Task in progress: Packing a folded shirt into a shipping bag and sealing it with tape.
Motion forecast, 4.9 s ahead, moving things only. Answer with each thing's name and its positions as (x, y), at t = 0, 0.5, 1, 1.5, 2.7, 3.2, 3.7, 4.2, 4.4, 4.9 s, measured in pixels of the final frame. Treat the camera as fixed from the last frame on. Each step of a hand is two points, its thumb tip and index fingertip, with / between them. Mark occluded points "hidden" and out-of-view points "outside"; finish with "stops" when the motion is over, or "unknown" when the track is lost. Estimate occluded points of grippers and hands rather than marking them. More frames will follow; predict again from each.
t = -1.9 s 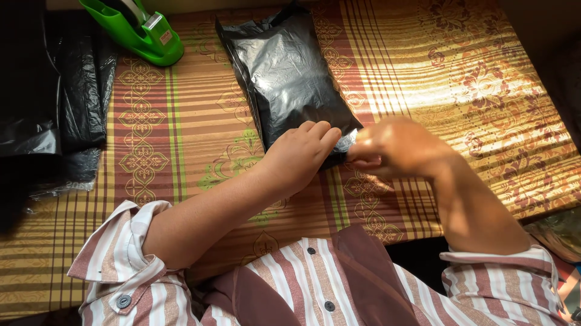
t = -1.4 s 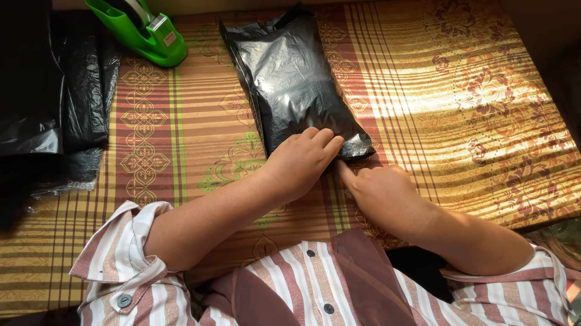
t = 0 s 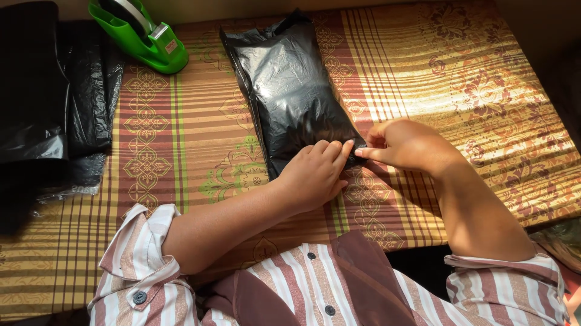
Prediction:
left hand: (346, 185)/(351, 141) (349, 188)/(344, 147) (350, 201)/(331, 163) (267, 176)/(285, 161) (284, 169)/(289, 158) (304, 192)/(287, 168) (290, 169)/(284, 168) (283, 158)/(282, 154) (285, 156)/(282, 154) (284, 151)/(291, 141)
right hand: (359, 156)/(376, 151) (352, 150)/(361, 157) (354, 158)/(339, 145) (331, 177)/(311, 152) (315, 193)/(303, 163) (348, 159)/(337, 154) (344, 160)/(336, 146) (342, 155)/(333, 143) (338, 149)/(334, 134) (336, 142)/(338, 133)

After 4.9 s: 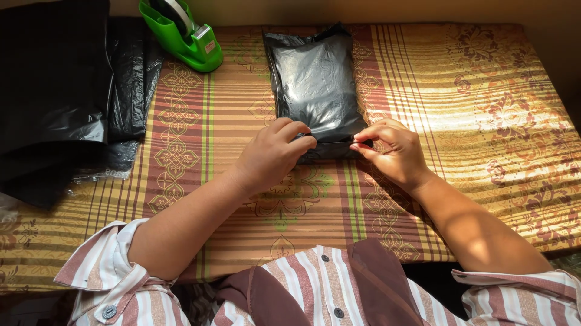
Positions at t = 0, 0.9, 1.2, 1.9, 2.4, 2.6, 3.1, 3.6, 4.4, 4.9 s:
black plastic shipping bag package: (314, 92) (315, 109) (322, 80) (315, 91) (314, 95) (316, 97) (315, 89) stops
piece of clear tape: hidden hidden hidden (218, 36) (233, 49) (257, 38) (332, 126) (334, 128) (334, 125) (335, 122)
left hand: (303, 152)/(311, 144) (313, 164)/(323, 153) (314, 166)/(324, 147) (313, 162)/(325, 146) (315, 160)/(324, 147) (315, 156)/(324, 145) stops
right hand: (355, 148)/(358, 139) (236, 49)/(243, 42) (204, 29)/(215, 35) (224, 35)/(226, 40) (232, 44)/(237, 47) (255, 34)/(256, 33) (346, 126)/(344, 119) (335, 146)/(334, 137) (330, 133)/(340, 113) (334, 132)/(341, 109)

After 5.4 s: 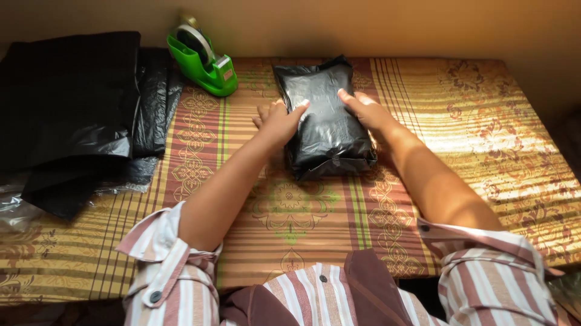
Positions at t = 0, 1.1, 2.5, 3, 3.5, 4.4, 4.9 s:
black plastic shipping bag package: (324, 118) (352, 111) (366, 91) (345, 134) (311, 143) (315, 120) (315, 117)
left hand: (308, 108)/(278, 98) (324, 83)/(320, 77) (310, 82)/(302, 48) (329, 150)/(326, 118) (325, 200)/(334, 156) (333, 207)/(327, 166) (348, 208)/(345, 167)
right hand: (341, 98)/(344, 94) (387, 95)/(405, 62) (414, 88)/(410, 85) (358, 195)/(340, 179) (348, 168)/(340, 147) (352, 154)/(367, 148) (359, 172)/(367, 169)

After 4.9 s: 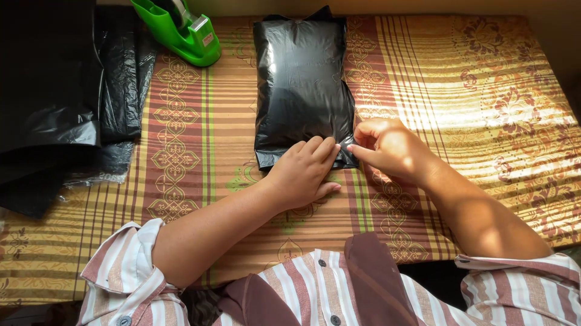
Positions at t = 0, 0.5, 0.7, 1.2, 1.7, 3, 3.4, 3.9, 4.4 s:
left hand: (339, 188)/(336, 145) (342, 201)/(343, 158) (340, 204)/(340, 162) (281, 188)/(296, 176) (257, 169)/(264, 162) (283, 149)/(282, 147) (287, 160)/(290, 156) (304, 177)/(329, 157) (319, 198)/(325, 163)
right hand: (351, 150)/(360, 146) (348, 155)/(351, 149) (346, 161)/(341, 149) (328, 190)/(310, 156) (295, 203)/(292, 148) (314, 191)/(308, 158) (360, 172)/(335, 152) (368, 169)/(337, 158) (339, 148)/(334, 143)

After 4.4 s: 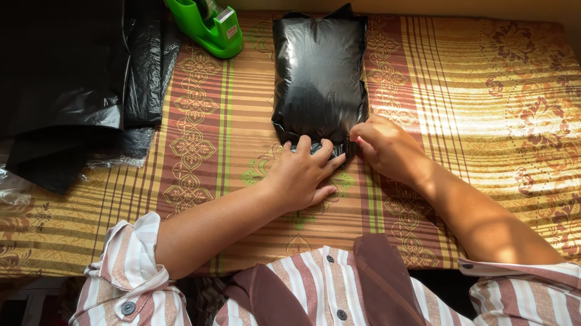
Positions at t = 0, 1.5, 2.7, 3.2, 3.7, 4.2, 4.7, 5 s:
left hand: (334, 190)/(343, 155) (336, 190)/(344, 141) (307, 181)/(318, 145) (286, 158)/(300, 144) (293, 151)/(301, 138) (300, 144)/(300, 140) (298, 149)/(303, 141) (303, 142)/(301, 137)
right hand: (358, 141)/(353, 135) (363, 150)/(352, 128) (350, 157)/(342, 139) (351, 159)/(342, 141) (344, 161)/(341, 142) (352, 147)/(345, 137) (351, 148)/(347, 136) (348, 142)/(350, 135)

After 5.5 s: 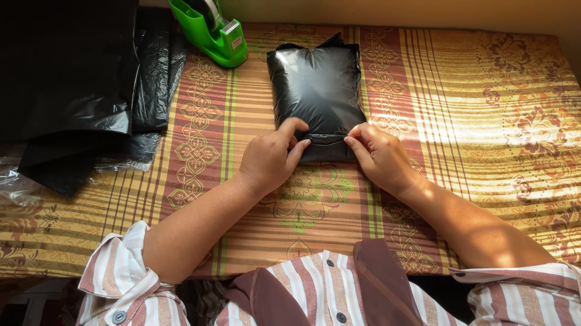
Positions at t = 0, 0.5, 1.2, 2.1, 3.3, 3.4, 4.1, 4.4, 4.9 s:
black plastic shipping bag package: (317, 101) (317, 105) (316, 105) (312, 100) (307, 102) (307, 103) (309, 103) (312, 103) (319, 114)
piece of clear tape: hidden hidden hidden hidden hidden hidden (240, 35) (244, 49) (271, 52)
left hand: (307, 142)/(302, 133) (304, 160)/(321, 147) (308, 154)/(318, 146) stops
right hand: (348, 139)/(351, 138) (347, 144)/(349, 143) (348, 148)/(351, 142) (344, 146)/(334, 136) (226, 23)/(231, 33) (228, 21)/(232, 31) (242, 40)/(244, 46) (247, 49)/(247, 55) (289, 60)/(273, 48)

